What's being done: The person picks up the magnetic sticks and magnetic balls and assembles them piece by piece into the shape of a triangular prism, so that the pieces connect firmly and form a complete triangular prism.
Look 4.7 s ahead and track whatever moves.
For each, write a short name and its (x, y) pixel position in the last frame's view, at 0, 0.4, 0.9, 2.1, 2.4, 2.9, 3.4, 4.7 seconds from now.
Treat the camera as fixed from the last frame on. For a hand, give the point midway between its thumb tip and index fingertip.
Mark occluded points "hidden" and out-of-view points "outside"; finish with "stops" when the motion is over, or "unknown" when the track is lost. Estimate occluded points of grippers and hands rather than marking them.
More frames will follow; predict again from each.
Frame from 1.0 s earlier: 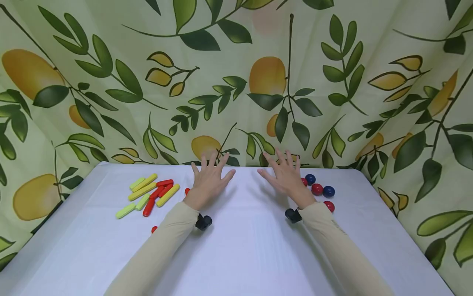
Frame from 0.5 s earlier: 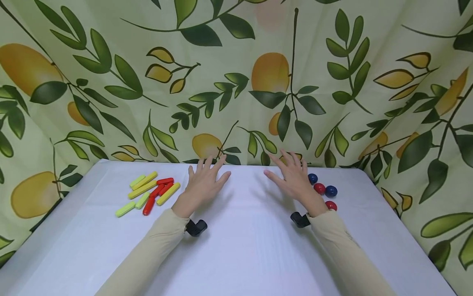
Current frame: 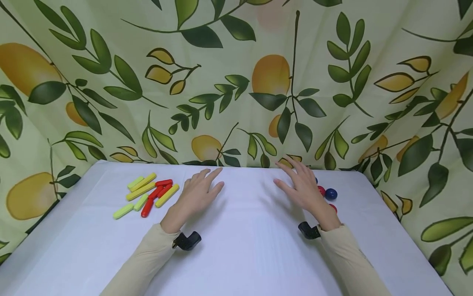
short red magnetic stick: (188, 193) (188, 193) (188, 193) (189, 198) (191, 200) (193, 202) (205, 203) (222, 216)
red magnetic ball: hidden hidden (302, 195) (302, 196) (300, 196) (295, 197) (288, 196) (266, 210)
left hand: (224, 177) (220, 184) (205, 190) (191, 201) (193, 203) (198, 205) (209, 207) (226, 220)
right hand: (279, 173) (285, 181) (292, 194) (300, 201) (299, 200) (295, 200) (287, 200) (265, 214)

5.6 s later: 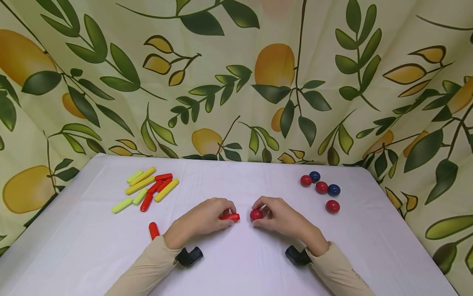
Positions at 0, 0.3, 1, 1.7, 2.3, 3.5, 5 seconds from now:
short red magnetic stick: (231, 217) (232, 219) (234, 221) (234, 220) (234, 216) (239, 220) (239, 211)
red magnetic ball: (256, 215) (254, 217) (250, 220) (251, 220) (248, 223) (245, 227) (236, 227)
left hand: (236, 221) (237, 224) (240, 226) (240, 223) (237, 219) (246, 229) (242, 233)
right hand: (255, 220) (253, 222) (249, 225) (249, 226) (249, 228) (260, 219) (294, 205)

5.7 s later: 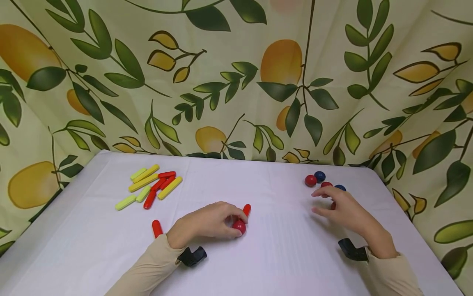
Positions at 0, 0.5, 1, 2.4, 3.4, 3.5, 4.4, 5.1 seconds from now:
red magnetic ball: (335, 206) (335, 206) (338, 207) (301, 206) (266, 200) (264, 198) (257, 199) (254, 200)
right hand: (316, 206) (326, 206) (332, 208) (299, 209) (266, 204) (264, 203) (256, 202) (254, 203)

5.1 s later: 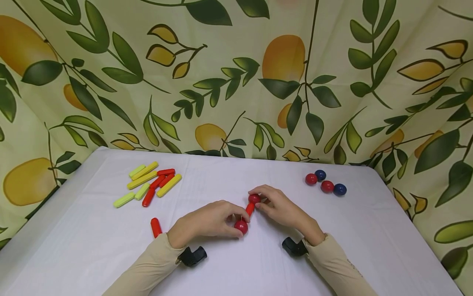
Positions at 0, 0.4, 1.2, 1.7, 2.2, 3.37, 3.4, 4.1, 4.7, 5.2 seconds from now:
red magnetic ball: (241, 227) (238, 223) (230, 212) (228, 209) stops
short red magnetic stick: (156, 228) (156, 228) (156, 228) (156, 228) (156, 228) (156, 229) (156, 229) (163, 232) (170, 230) (180, 230)
left hand: (248, 233) (244, 227) (231, 208) (222, 208) (206, 213) (168, 231) (167, 231) (175, 233) (183, 235) (187, 234)

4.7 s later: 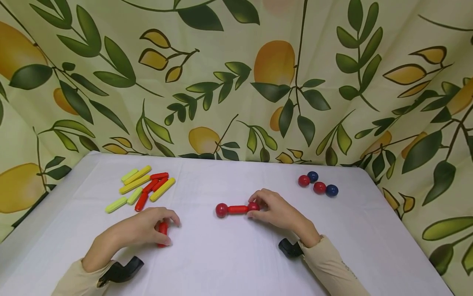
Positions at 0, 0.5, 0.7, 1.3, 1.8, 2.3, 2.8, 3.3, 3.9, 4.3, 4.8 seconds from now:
short red magnetic stick: (163, 233) (173, 233) (183, 233) (202, 230) (215, 228) (217, 225) (220, 224) (220, 227) (222, 233) stops
left hand: (176, 238) (180, 238) (188, 238) (205, 232) (217, 230) (220, 225) stops
right hand: (250, 212) (249, 213) (249, 213) (248, 213) (249, 213) (249, 213) (248, 213) (248, 214) (252, 209) (264, 198) (279, 188)

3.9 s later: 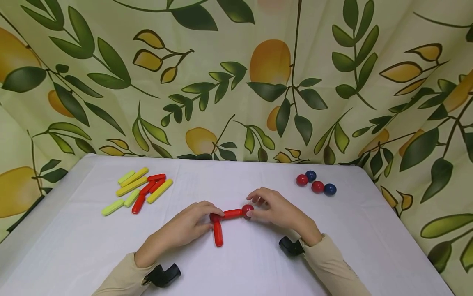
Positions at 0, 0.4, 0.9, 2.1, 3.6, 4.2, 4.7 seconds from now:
red magnetic ball: (302, 180) (302, 180) (302, 180) (301, 180) (276, 191) (262, 197) (250, 211)
right hand: (249, 210) (262, 198) (276, 188) (295, 183) (275, 194) (261, 202) (247, 216)

